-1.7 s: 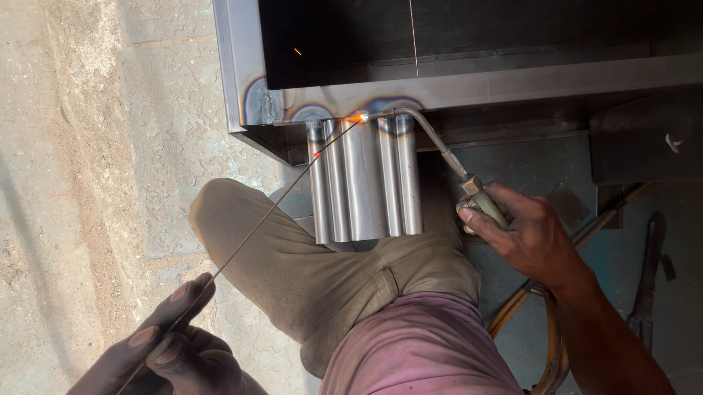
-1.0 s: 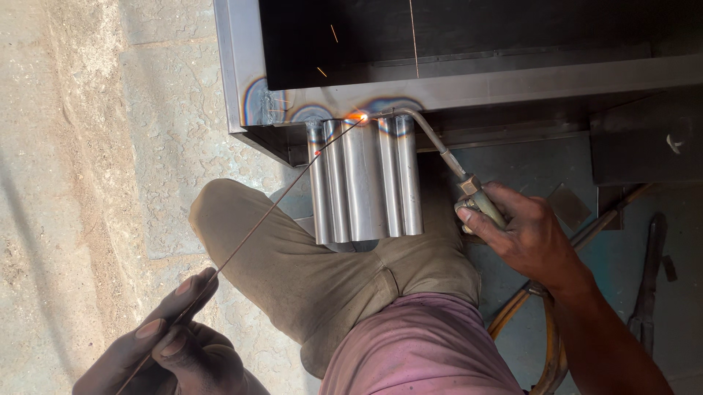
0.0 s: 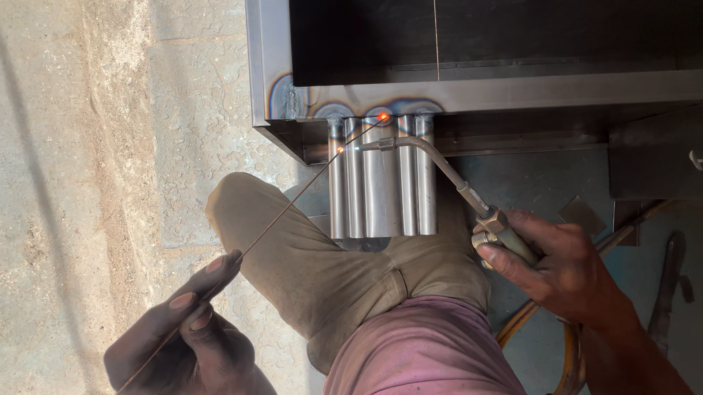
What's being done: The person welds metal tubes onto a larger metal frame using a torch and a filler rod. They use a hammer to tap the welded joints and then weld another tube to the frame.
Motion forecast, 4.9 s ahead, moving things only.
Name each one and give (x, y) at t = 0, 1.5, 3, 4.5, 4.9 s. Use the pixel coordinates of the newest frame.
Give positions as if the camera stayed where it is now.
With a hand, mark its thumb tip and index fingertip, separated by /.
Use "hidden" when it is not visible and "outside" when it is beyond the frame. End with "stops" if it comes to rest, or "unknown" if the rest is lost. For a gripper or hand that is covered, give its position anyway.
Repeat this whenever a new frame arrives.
gas welding torch: (492, 219) (494, 195) (482, 197) (479, 198) (476, 197)
thin metal filler rod: (255, 242) (251, 234) (264, 226) stops
left hand: (190, 297)/(181, 295) (197, 278)/(178, 278) (226, 271)/(229, 265) (218, 268)/(216, 262) (216, 265)/(203, 262)
right hand: (486, 257)/(487, 235) (488, 227)/(496, 218) (474, 226)/(484, 228) stops

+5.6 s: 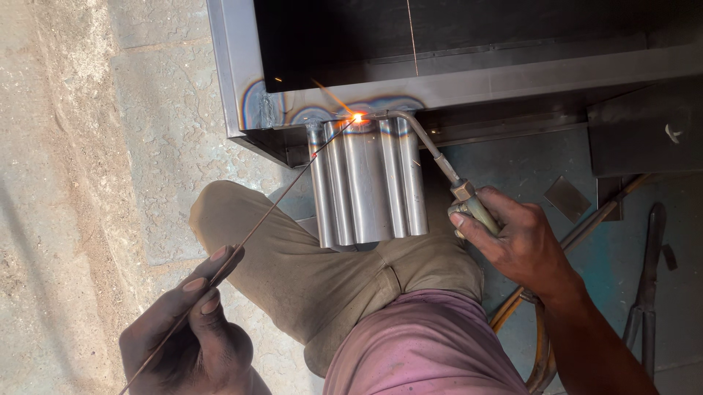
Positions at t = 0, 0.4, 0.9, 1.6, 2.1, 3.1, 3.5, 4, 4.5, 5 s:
gas welding torch: (462, 190) (461, 190) (452, 186) stops
thin metal filler rod: (242, 244) (241, 245) (225, 252) (223, 253) stops
left hand: (203, 288)/(190, 286) (204, 287)/(187, 285) (183, 298)/(176, 299) (187, 293)/(172, 293) (190, 292)/(177, 292) (192, 285)/(180, 285) (189, 285)/(180, 282) (188, 280)/(180, 276) (184, 277)/(175, 275) (201, 280)/(189, 277)
right hand: (457, 220)/(468, 222) (456, 220)/(465, 219) (449, 216)/(461, 218) (447, 216)/(457, 215) (446, 218)/(460, 220) (445, 218)/(457, 216) stops

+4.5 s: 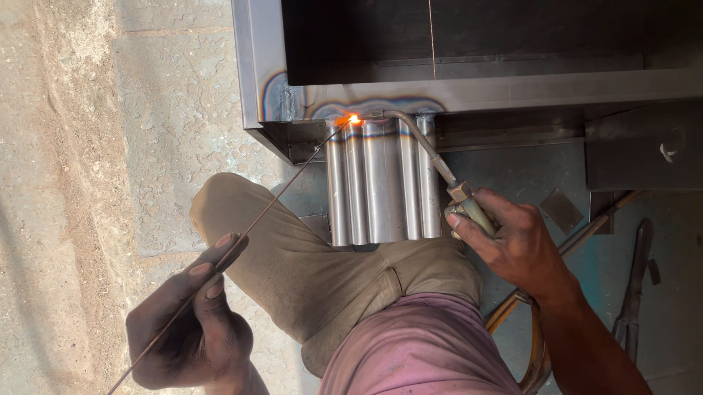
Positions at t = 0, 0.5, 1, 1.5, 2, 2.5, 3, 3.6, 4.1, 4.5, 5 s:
gas welding torch: (459, 192) (459, 194) (457, 193) (454, 190) (486, 191) (487, 202) (472, 199) (471, 201) (487, 204) stops
thin metal filler rod: (234, 246) (233, 247) (234, 243) (237, 236) (277, 230) (296, 225) (261, 228) (259, 229) (283, 230) (293, 225) (300, 228)
left hand: (200, 269)/(189, 266) (214, 273)/(201, 270) (209, 270)/(197, 265) (211, 269)/(196, 259) (242, 271)/(244, 258) (274, 245)/(267, 241) (225, 268)/(216, 260) (221, 267)/(212, 262) (248, 264)/(245, 258) (272, 241)/(262, 237) (276, 249)/(265, 242)
right hand: (452, 220)/(465, 221) (452, 222)/(464, 218) (452, 223)/(463, 224) (450, 221)/(458, 222) (478, 221)/(486, 221) (480, 230)/(487, 229) (465, 229)/(475, 228) (465, 230)/(471, 225) (479, 233)/(484, 226) (481, 232)/(486, 229) (480, 234)/(487, 231)

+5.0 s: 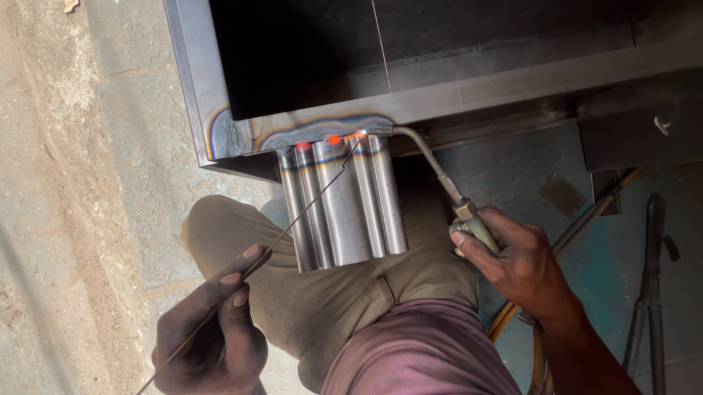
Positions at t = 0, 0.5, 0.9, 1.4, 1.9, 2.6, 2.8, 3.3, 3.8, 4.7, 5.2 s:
left hand: (232, 285)/(222, 278) (233, 289)/(224, 279) (234, 284)/(229, 278) (231, 278)/(226, 274) (235, 276)/(229, 272) (226, 275)/(219, 269) (226, 274)/(222, 267) (228, 270)/(224, 263) (226, 280)/(223, 269) (241, 271)/(238, 262) (242, 264)/(234, 261)

